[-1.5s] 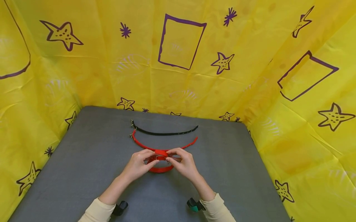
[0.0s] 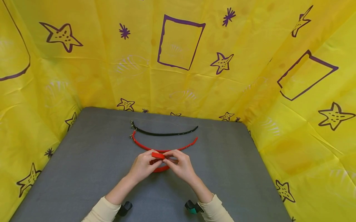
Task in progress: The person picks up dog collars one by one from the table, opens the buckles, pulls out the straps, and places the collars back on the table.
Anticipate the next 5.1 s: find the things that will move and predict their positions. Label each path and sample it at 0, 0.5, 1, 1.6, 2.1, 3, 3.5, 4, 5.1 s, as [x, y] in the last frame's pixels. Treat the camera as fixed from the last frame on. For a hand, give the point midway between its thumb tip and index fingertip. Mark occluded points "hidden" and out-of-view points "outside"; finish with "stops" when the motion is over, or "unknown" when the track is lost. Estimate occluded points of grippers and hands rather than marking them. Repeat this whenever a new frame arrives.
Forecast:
left hand: [160, 163] [159, 163] [159, 162] [159, 161] [155, 160] stops

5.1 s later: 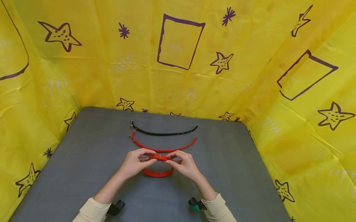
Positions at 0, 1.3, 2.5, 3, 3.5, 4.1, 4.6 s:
left hand: [153, 159] [145, 155] [125, 151] [123, 153] [122, 156] [123, 158] [122, 160]
right hand: [164, 162] [173, 159] [191, 158] [194, 160] [193, 164] stops

